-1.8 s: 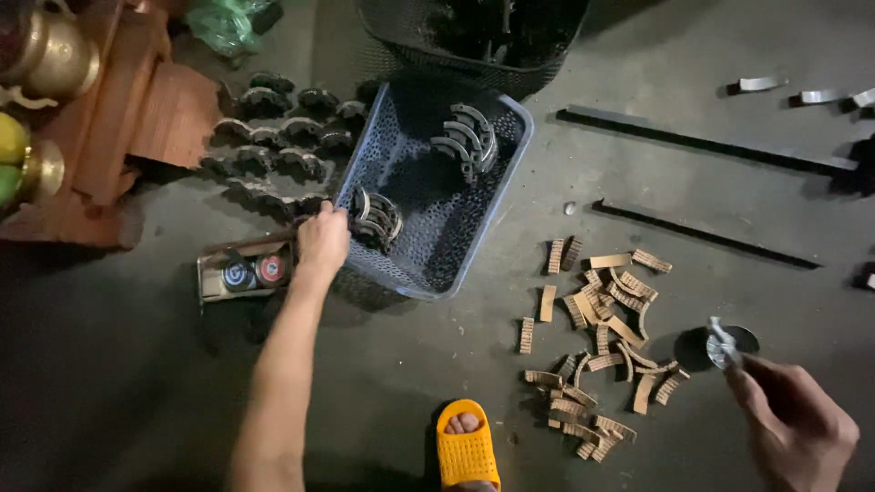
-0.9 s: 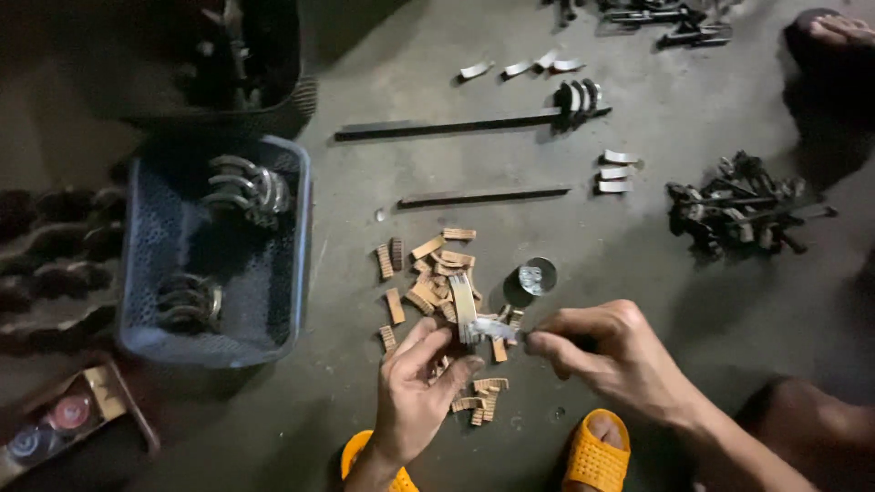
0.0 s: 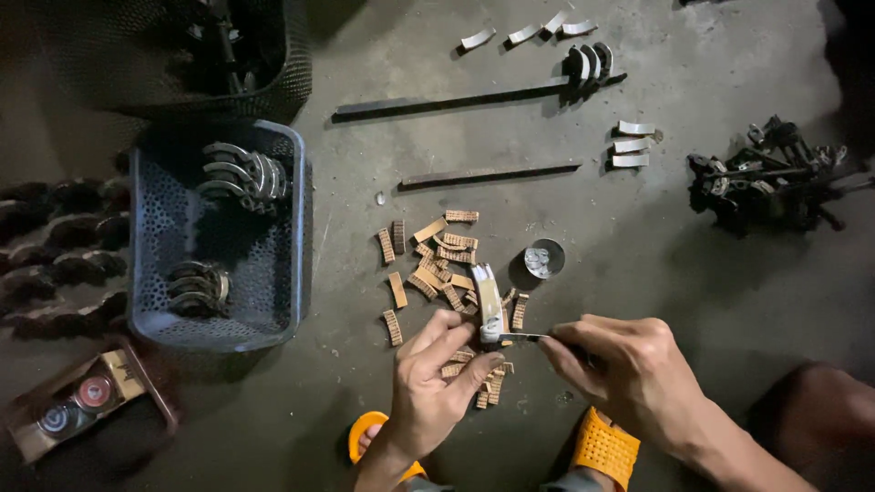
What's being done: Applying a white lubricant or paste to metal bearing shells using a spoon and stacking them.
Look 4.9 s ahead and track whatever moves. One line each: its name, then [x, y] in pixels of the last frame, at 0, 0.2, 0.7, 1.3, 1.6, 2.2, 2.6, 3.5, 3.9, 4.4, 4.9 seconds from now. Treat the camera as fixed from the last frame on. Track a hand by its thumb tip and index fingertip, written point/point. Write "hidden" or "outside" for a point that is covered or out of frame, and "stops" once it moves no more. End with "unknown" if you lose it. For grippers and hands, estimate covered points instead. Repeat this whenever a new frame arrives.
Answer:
metal paste spatula: [524, 336] [519, 329] [534, 312] [531, 336] [570, 259] [545, 338] [552, 272] [456, 277] [496, 259] [489, 320] [511, 334]
curved metal shell: [487, 301] [492, 304] [512, 331] [500, 309] [505, 236] [560, 63] stops
curved metal shell: hidden hidden hidden hidden hidden hidden hidden [163, 308] [314, 322] [465, 302] [456, 306]
left hand: [499, 357]/[484, 330] [501, 362]/[484, 335] [498, 376]/[495, 349] [494, 367]/[501, 340] [480, 281]/[480, 268] [555, 97]/[551, 82] [474, 228]/[472, 213] [187, 315]/[187, 330] [350, 332]/[347, 300] [492, 349]/[486, 323] [484, 345]/[480, 321]
right hand: [549, 348]/[553, 340] [553, 343]/[552, 332] [568, 325]/[557, 326] [575, 334]/[566, 313] [588, 290]/[585, 271] [562, 360]/[559, 349] [567, 299]/[564, 281] [485, 301]/[475, 274] [522, 281]/[517, 274] [523, 330]/[520, 337] [548, 353]/[545, 343]

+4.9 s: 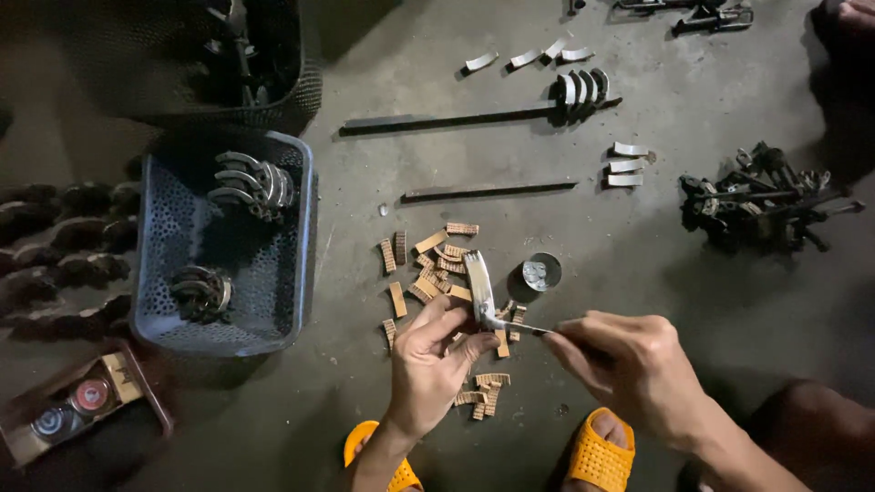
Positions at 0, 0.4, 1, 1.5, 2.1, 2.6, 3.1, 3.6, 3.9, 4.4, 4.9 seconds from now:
metal paste spatula: [521, 327] [521, 321] [534, 310] [550, 282] [557, 288] [569, 283] [517, 265] [449, 284] [474, 280] [510, 321] [495, 338]
curved metal shell: [480, 287] [494, 297] [510, 328] [507, 302] [529, 121] [560, 92] [548, 95] stops
curved metal shell: hidden hidden hidden hidden hidden hidden hidden [174, 302] [200, 270] [444, 305] [468, 312]
left hand: [495, 337]/[491, 315] [504, 354]/[494, 331] [495, 373]/[493, 346] [500, 360]/[506, 338] [518, 157]/[514, 146] [548, 130]/[545, 120] [377, 291]/[370, 282] [214, 303]/[201, 298] [204, 283]/[211, 285] [456, 356]/[456, 335] [481, 366]/[471, 344]
right hand: [556, 344]/[553, 336] [549, 335]/[555, 332] [562, 319]/[561, 335] [569, 319]/[560, 308] [571, 318]/[569, 306] [580, 305]/[578, 295] [533, 291]/[531, 274] [472, 303]/[472, 288] [494, 304]/[493, 281] [540, 335]/[532, 341] [528, 348]/[518, 342]

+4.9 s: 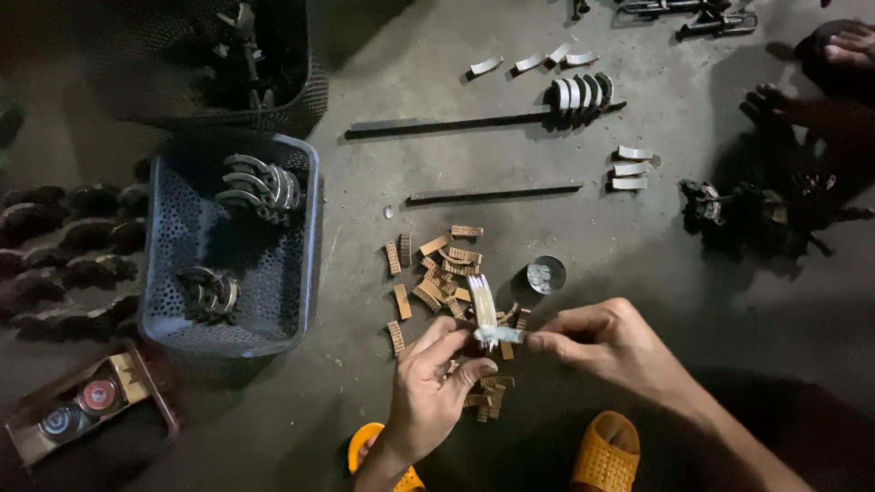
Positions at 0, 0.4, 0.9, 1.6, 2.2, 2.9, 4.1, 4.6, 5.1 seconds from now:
metal paste spatula: [507, 335] [511, 330] [519, 340] [513, 334] [515, 334] [555, 311] [517, 356] [526, 333] [571, 308]
curved metal shell: [483, 309] [487, 309] [475, 307] [476, 308] [492, 322] [508, 349] [485, 315] [508, 337] [500, 330]
left hand: [496, 363]/[485, 341] [494, 363]/[488, 344] [490, 356]/[478, 338] [495, 362]/[485, 343] [497, 375]/[483, 348] [498, 397]/[491, 373] [493, 367]/[480, 352] [501, 385]/[490, 360] [499, 388]/[495, 363]
right hand: [540, 345]/[529, 339] [548, 343]/[535, 309] [566, 352]/[557, 332] [554, 354]/[545, 338] [556, 348]/[552, 333] [577, 327]/[572, 337] [554, 371]/[546, 356] [564, 348]/[553, 333] [586, 341]/[573, 330]

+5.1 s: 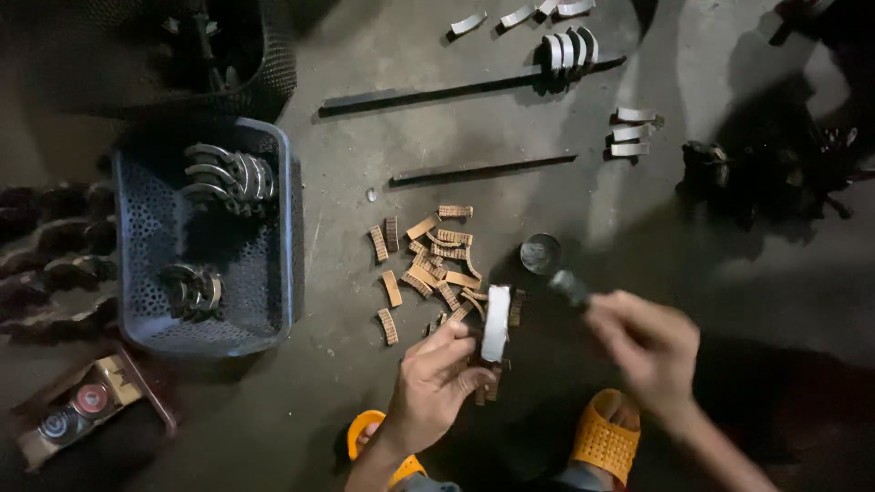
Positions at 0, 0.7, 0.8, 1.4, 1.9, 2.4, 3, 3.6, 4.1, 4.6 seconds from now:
metal paste spatula: [574, 291] [564, 293] [566, 300] [560, 282] [519, 288] [519, 291] [499, 352] [509, 358] [517, 335] [540, 328]
curved metal shell: [495, 323] [512, 59] [521, 46] [545, 53] stops
curved metal shell: hidden hidden hidden hidden [156, 295] [211, 294] [457, 329] [464, 330] [481, 348] [505, 370]
left hand: [495, 379]/[491, 353] [511, 91]/[503, 85] [525, 76]/[513, 68] [399, 242]/[400, 233] [203, 288]/[180, 303] [232, 327]/[243, 316] [478, 380]/[471, 346] [481, 379]/[468, 348] [484, 392]/[473, 364] [489, 411]/[484, 381]
right hand: [589, 327]/[577, 315] [574, 321]/[578, 308] [582, 328]/[587, 316] [580, 309]/[578, 293] [547, 312]/[541, 291] [554, 316]/[548, 292] [536, 365]/[531, 360] [550, 380]/[543, 357] [557, 354]/[555, 345] [568, 341]/[567, 351]

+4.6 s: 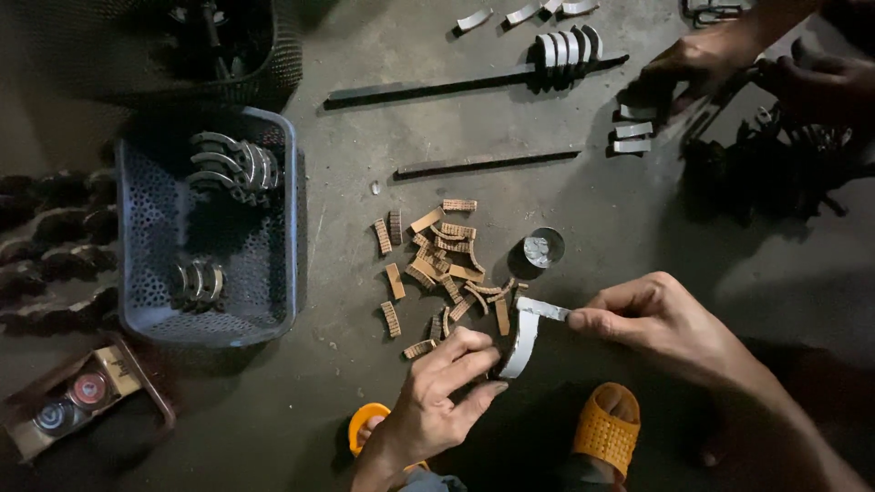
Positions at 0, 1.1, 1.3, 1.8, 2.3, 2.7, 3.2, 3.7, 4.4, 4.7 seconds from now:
metal paste spatula: [547, 310] [511, 335] [513, 328] [585, 235] [587, 254] [568, 266] [571, 253] [553, 257] [565, 262] [556, 260]
curved metal shell: [520, 342] [481, 300] [490, 309] [501, 308] [516, 46] [536, 49] stops
left hand: [499, 389]/[494, 359] [487, 355]/[477, 328] [490, 363]/[478, 335] [490, 357]/[484, 337] [517, 78]/[508, 71] [517, 106]/[518, 78] [543, 287]/[541, 217] [546, 278]/[540, 209] [428, 239]/[419, 221] [411, 240]/[405, 230]
right hand: [575, 322]/[573, 333] [550, 353]/[544, 341] [553, 342]/[548, 325] [575, 285]/[570, 304] [595, 268]/[581, 280] [586, 278]/[579, 284] [589, 276]/[592, 265] [568, 269]/[568, 258] [576, 274]/[583, 266] [578, 276]/[584, 266]

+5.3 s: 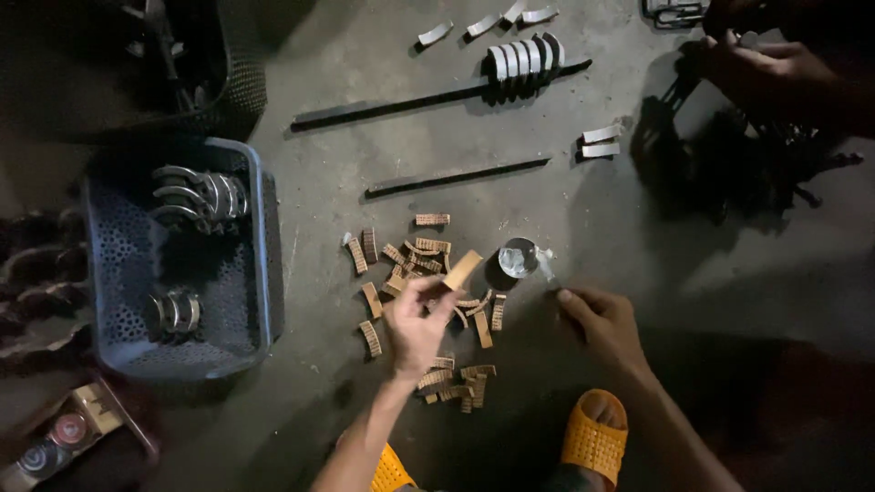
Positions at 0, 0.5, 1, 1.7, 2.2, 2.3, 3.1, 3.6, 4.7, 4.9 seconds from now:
metal paste spatula: [548, 271] [513, 292] [523, 287] [506, 270] [506, 300] [492, 309] [536, 270] [504, 318] [506, 278] [505, 278]
tan curved lining strip: [462, 269] [492, 292] [498, 301] [502, 332] [480, 302] [485, 303] [492, 302] [588, 121] [580, 147] [580, 147]
tan curved lining strip: [372, 299] [372, 299] [372, 299] [372, 299] [372, 299] [372, 299] [372, 299] hidden [376, 320] [379, 309]
left hand: [457, 293]/[445, 280] [493, 323]/[471, 315] [500, 330]/[478, 320] [485, 319]/[480, 282] [479, 328]/[459, 317] [479, 333]/[461, 323] [480, 332]/[461, 321] [560, 139]/[553, 128] [373, 311]/[363, 300] [371, 309]/[364, 294]
right hand: [564, 294]/[556, 297] [541, 321]/[530, 318] [544, 306]/[545, 294] [519, 316]/[511, 297] [533, 325]/[524, 315] [518, 332]/[511, 327] [551, 300]/[550, 289] [520, 334]/[525, 323] [522, 297]/[524, 284] [523, 298]/[524, 283]

